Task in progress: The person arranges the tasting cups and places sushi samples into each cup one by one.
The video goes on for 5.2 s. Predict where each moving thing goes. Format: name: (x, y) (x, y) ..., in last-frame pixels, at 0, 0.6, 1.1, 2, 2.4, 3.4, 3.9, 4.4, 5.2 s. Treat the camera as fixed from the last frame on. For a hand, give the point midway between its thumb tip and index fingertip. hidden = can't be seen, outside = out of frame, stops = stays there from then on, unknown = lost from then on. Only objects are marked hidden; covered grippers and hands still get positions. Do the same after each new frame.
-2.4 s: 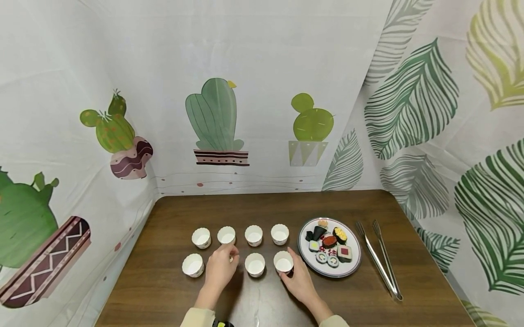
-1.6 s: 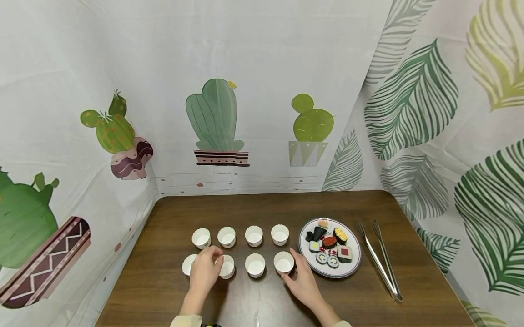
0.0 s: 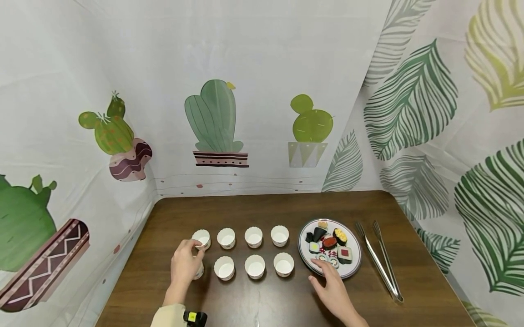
left hand: (202, 249) (200, 243) (200, 239) stops
right hand: (313, 270) (336, 269) (351, 265) (377, 261) (382, 262) (387, 263) (389, 269) stops

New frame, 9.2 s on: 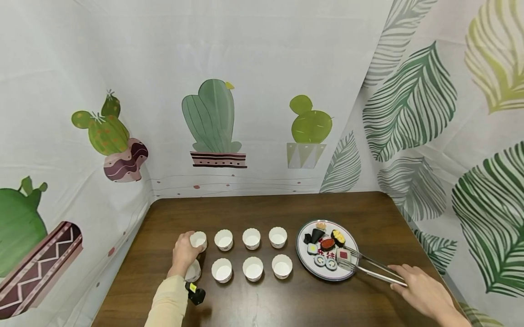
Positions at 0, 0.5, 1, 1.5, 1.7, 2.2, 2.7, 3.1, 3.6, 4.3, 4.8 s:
metal tongs: (374, 268) (371, 265) (365, 261) (349, 253) (342, 250) (326, 239) (307, 233) (292, 231) (275, 228) (249, 229) (237, 230)
square sushi roll with red center: (343, 256) (339, 253) (333, 249) (319, 243) (311, 240) (298, 231) (280, 228) (266, 227) (249, 225) (224, 228) (213, 230)
right hand: (392, 278) (389, 274) (382, 269) (366, 261) (358, 257) (343, 245) (324, 237) (311, 235) (292, 231) (264, 231) (253, 232)

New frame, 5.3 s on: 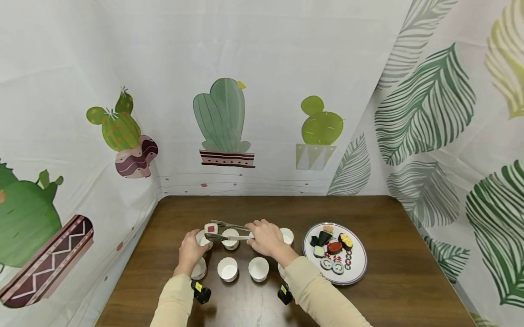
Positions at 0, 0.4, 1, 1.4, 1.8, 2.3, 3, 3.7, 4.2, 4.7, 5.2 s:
metal tongs: (234, 232) (229, 233) (226, 234) (226, 235) (226, 235) (230, 234) (243, 237) (258, 236) (281, 242) (299, 244) (325, 250)
square sushi roll with red center: (210, 231) (207, 233) (203, 234) (203, 234) (202, 240) stops
right hand: (249, 234) (243, 236) (240, 236) (240, 236) (240, 237) (244, 236) (256, 239) (273, 240) (295, 247) (316, 252) (340, 259)

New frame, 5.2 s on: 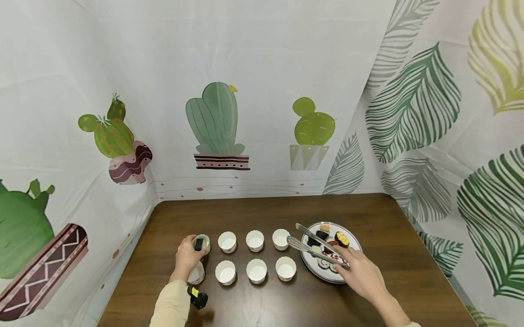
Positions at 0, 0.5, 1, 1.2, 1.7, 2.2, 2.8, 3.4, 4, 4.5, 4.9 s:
metal tongs: (321, 249) (339, 257) (353, 265) (358, 269) (363, 270) (364, 271) (367, 271) (367, 270) stops
left hand: (201, 243) (200, 243) (201, 243) (201, 243) (201, 243) (201, 243) (201, 243) (201, 243) (201, 244) (203, 237) (214, 232)
right hand: (337, 257) (357, 269) (373, 277) (378, 280) (382, 283) (384, 282) (385, 281) stops

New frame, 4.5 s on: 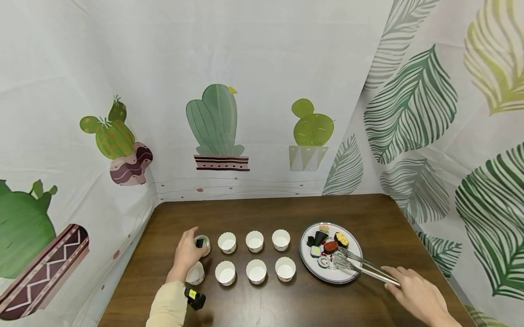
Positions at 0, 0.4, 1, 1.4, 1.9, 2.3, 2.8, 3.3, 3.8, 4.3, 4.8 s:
metal tongs: (368, 268) (369, 268) (367, 266) (365, 266) (360, 264) (354, 260) (339, 254) (317, 245) (300, 240) (283, 235) (271, 234)
round sushi roll with green center: (339, 259) (339, 258) (338, 256) (335, 255) (331, 253) (324, 249) (310, 244) (290, 238) (273, 233) (259, 231) (247, 232)
left hand: (203, 237) (214, 233) (228, 236) (231, 238) stops
right hand: (387, 278) (387, 278) (385, 277) (383, 276) (378, 274) (371, 269) (356, 261) (334, 252) (317, 246) (301, 239) (287, 239)

